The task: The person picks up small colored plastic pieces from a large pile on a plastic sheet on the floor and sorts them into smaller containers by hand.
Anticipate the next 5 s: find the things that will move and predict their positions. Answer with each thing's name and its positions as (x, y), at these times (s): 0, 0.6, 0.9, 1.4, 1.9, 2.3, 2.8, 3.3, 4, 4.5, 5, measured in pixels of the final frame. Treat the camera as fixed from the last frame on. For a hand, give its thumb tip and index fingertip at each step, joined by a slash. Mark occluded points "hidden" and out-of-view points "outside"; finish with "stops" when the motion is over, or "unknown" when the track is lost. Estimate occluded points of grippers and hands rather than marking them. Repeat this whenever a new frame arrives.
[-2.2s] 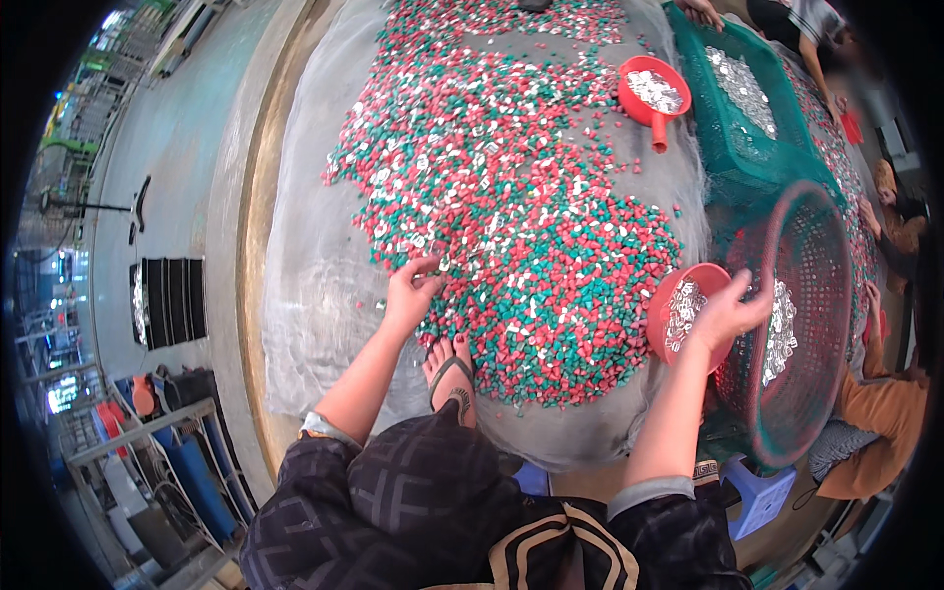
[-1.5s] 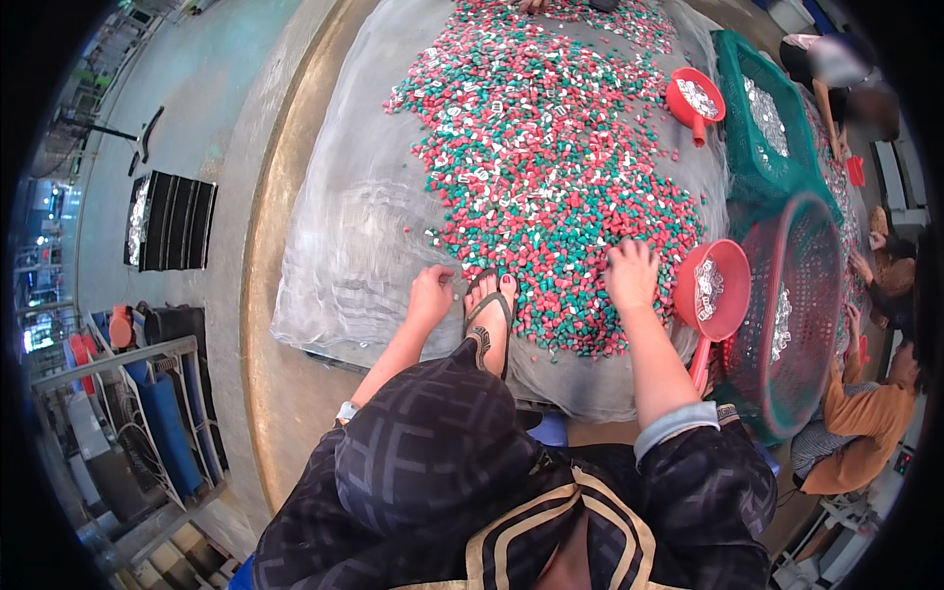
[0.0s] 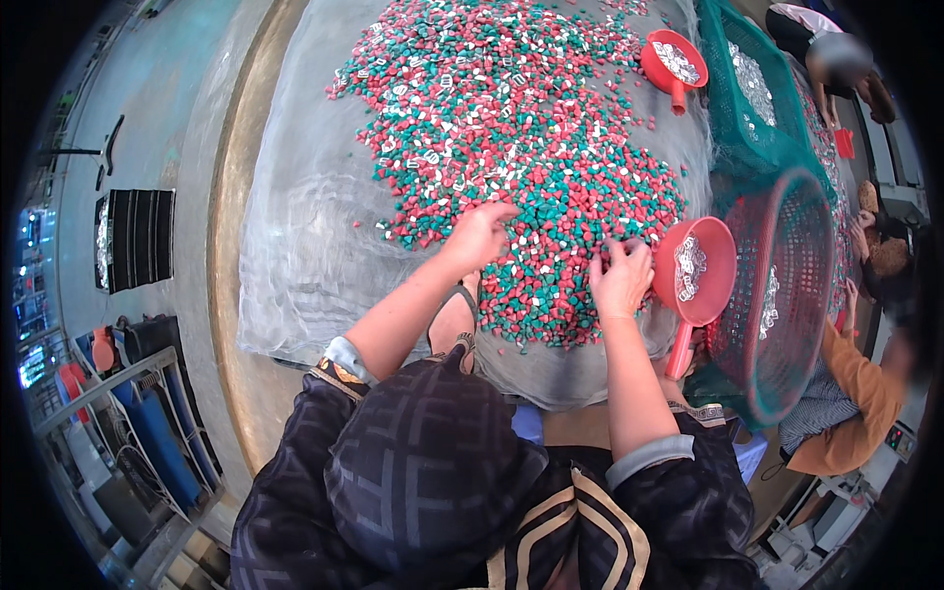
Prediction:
small silver metal buckle: hidden hidden hidden hidden hidden hidden hidden (532, 255) (470, 257) (483, 274) (484, 276)
left hand: (503, 235)/(515, 211) (478, 212)/(489, 196) (456, 228)/(465, 210) (507, 171)/(516, 158) (402, 237)/(407, 222) (477, 206)/(487, 196) (491, 202)/(494, 196) (391, 193)/(401, 197) (399, 224)/(392, 216) (384, 246)/(374, 243) (401, 248)/(395, 232)
right hand: (599, 259)/(610, 241) (525, 249)/(525, 228) (584, 223)/(590, 202) (500, 234)/(496, 218) (571, 217)/(576, 197) (542, 210)/(539, 184) (522, 240)/(526, 224) (522, 257)/(523, 248) (467, 229)/(453, 245) (478, 249)/(465, 261) (490, 243)/(466, 260)

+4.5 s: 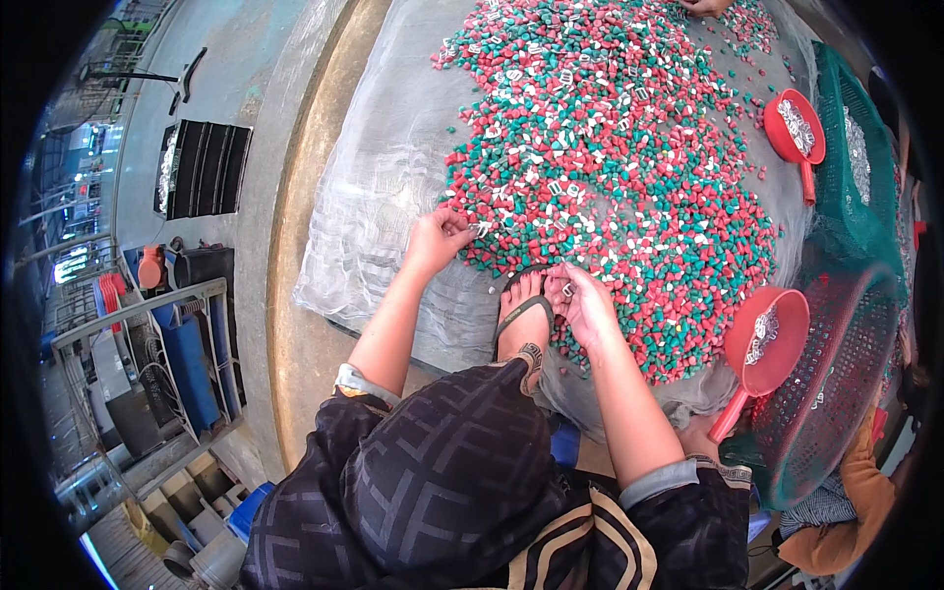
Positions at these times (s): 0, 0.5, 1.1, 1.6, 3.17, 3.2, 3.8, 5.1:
bunch of silver metal buckles: (478, 230) (479, 233) (471, 220) (464, 208) (548, 250) (557, 248) (827, 376) hidden
left hand: (471, 235)/(460, 229) (489, 242)/(486, 224) (520, 230)/(516, 225) (467, 187)/(472, 186) (548, 237)/(548, 235) (559, 235)/(560, 234) (830, 367)/(831, 345) (664, 126)/(661, 110)
right hand: (569, 264)/(553, 273) (582, 261)/(554, 271) (580, 252)/(549, 262) (591, 265)/(568, 274) (598, 257)/(587, 262) (612, 255)/(599, 258) (717, 279)/(705, 274) (777, 308)/(778, 297)

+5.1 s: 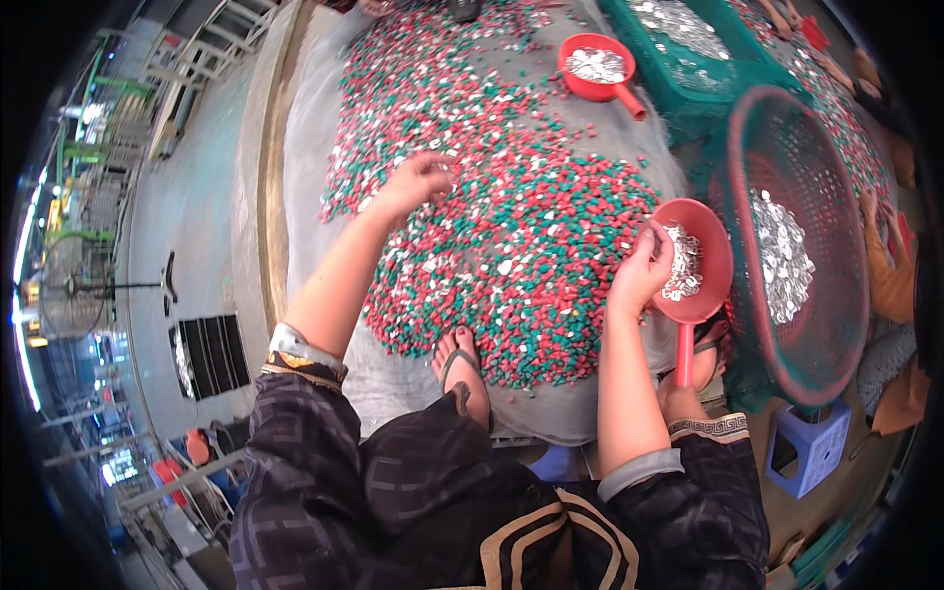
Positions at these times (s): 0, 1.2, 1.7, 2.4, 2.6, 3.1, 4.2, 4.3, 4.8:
small silver metal buckle: hidden hidden (498, 308) (508, 316) (508, 313) hidden (662, 241) (674, 246) hidden
left hand: (450, 176)/(451, 162) (436, 268)/(432, 268) (453, 294)/(451, 287) (450, 265)/(450, 262) (452, 270)/(450, 265) (463, 289)/(471, 283) (442, 288)/(466, 284) (446, 293)/(467, 285) (454, 314)/(470, 296)
right hand: (652, 230)/(650, 221) (480, 300)/(484, 298) (490, 279)/(478, 295) (503, 283)/(487, 300) (506, 280)/(489, 297) (535, 256)/(533, 263) (674, 221)/(671, 199) (681, 230)/(685, 205) (681, 65)/(664, 77)

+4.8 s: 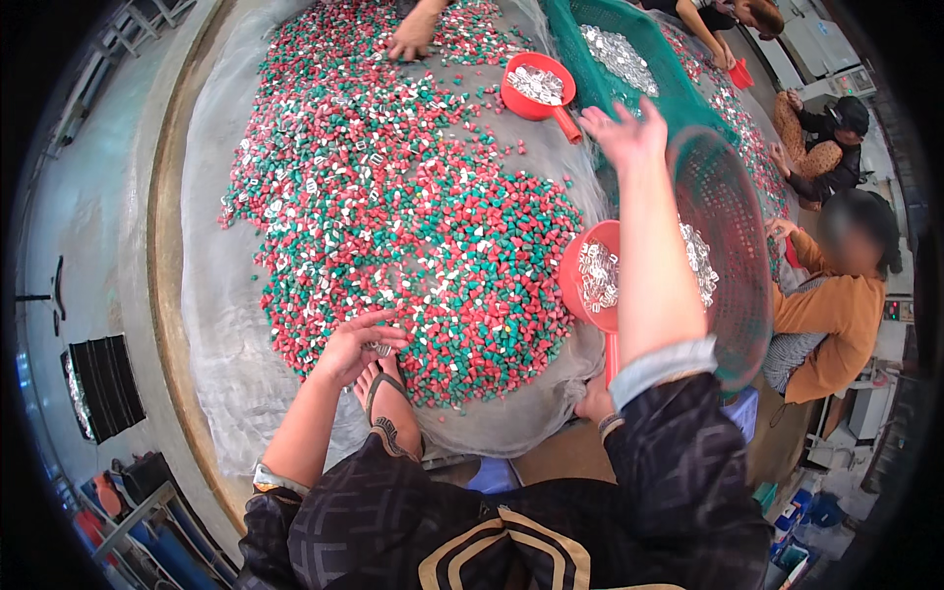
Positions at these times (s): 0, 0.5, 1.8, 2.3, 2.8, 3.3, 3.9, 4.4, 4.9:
small silver metal buckle: (381, 348) (395, 311) (429, 351) (463, 330) (475, 321) hidden hidden hidden (477, 319)
left hand: (379, 334)/(391, 313) (364, 270)/(401, 260) (360, 350)/(359, 340) (375, 347)/(383, 334) (377, 332)/(363, 296) (417, 311)/(405, 278) (440, 321)/(450, 280) (334, 339)/(329, 315) (333, 332)/(322, 327)
right hand: (635, 102)/(610, 107) (436, 261)/(407, 284) (413, 324)/(406, 344) (453, 309)/(453, 325) (467, 299)/(462, 314) (502, 287)/(494, 305) (495, 291)/(484, 308) unknown

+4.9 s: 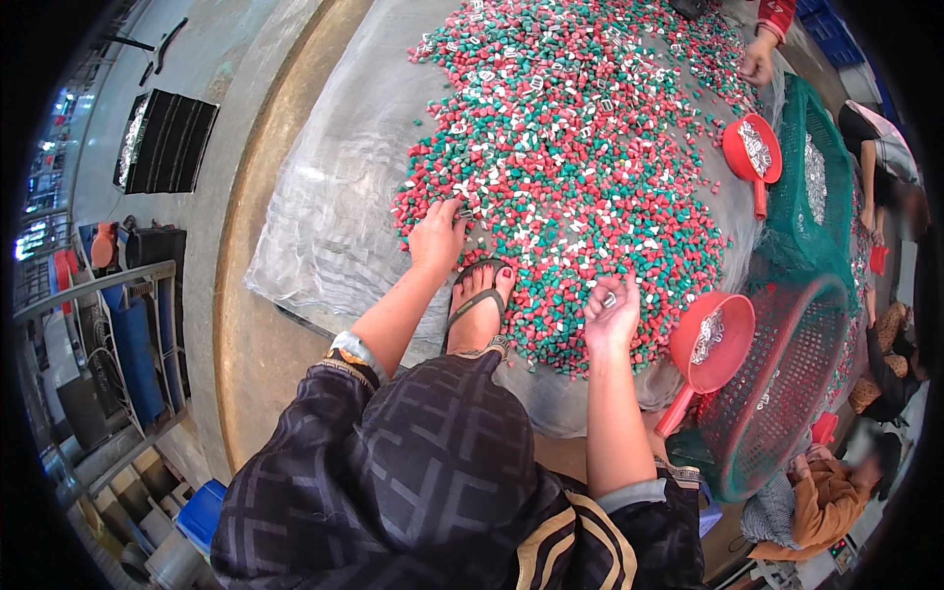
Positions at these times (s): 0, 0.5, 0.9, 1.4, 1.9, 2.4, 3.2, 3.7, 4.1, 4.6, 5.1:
small silver metal buckle: (608, 299) (573, 300) (596, 299) (590, 297) (557, 299) (585, 292) (567, 293) hidden hidden hidden (632, 288)
left hand: (464, 221)/(456, 209) (490, 221)/(487, 198) (468, 205)/(474, 188) (577, 262)/(601, 226) (483, 211)/(485, 203) (483, 191)/(500, 177) (530, 256)/(538, 245) (535, 250)/(538, 241) (592, 270)/(592, 259) (728, 329)/(728, 322) (768, 345)/(766, 331)
right hand: (634, 276)/(603, 279) (590, 266)/(561, 277) (602, 271)/(586, 280) (600, 273)/(584, 280) (577, 254)/(541, 260) (589, 260)/(574, 271) (579, 261)/(556, 270) (569, 269)/(559, 275) (596, 273)/(587, 278) (627, 268)/(612, 273) (666, 281)/(638, 261)

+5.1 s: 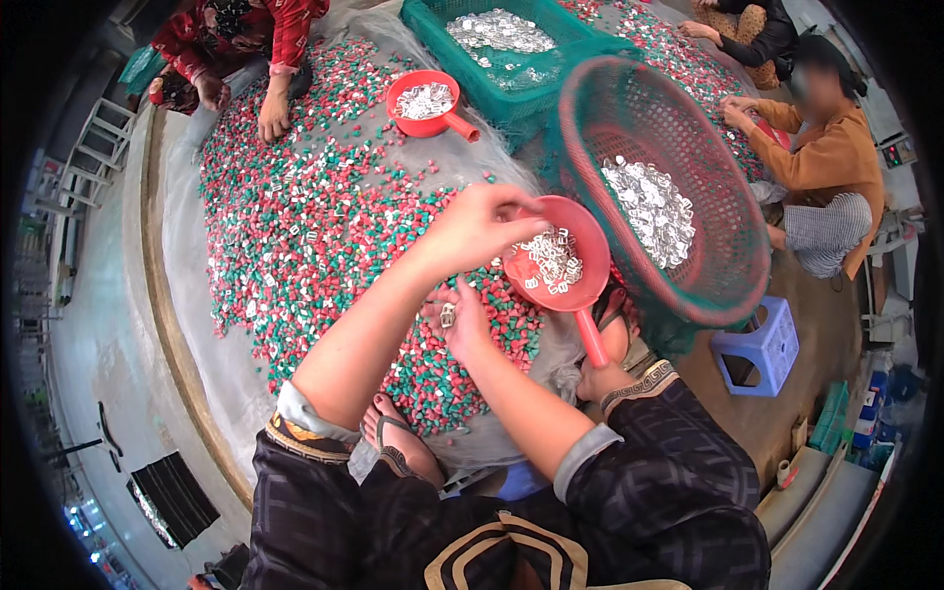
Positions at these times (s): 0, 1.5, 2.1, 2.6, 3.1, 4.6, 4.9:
left hand: (540, 229)/(537, 215) (323, 313)/(311, 298) (334, 383)/(319, 368) (318, 358)/(306, 338) (297, 413)/(291, 395) (326, 348)/(323, 334) (333, 273)/(335, 253)
right hand: (463, 276)/(428, 295) (464, 260)/(451, 266) (427, 301)/(418, 283) (419, 340)/(400, 313) (422, 329)/(409, 315) stops

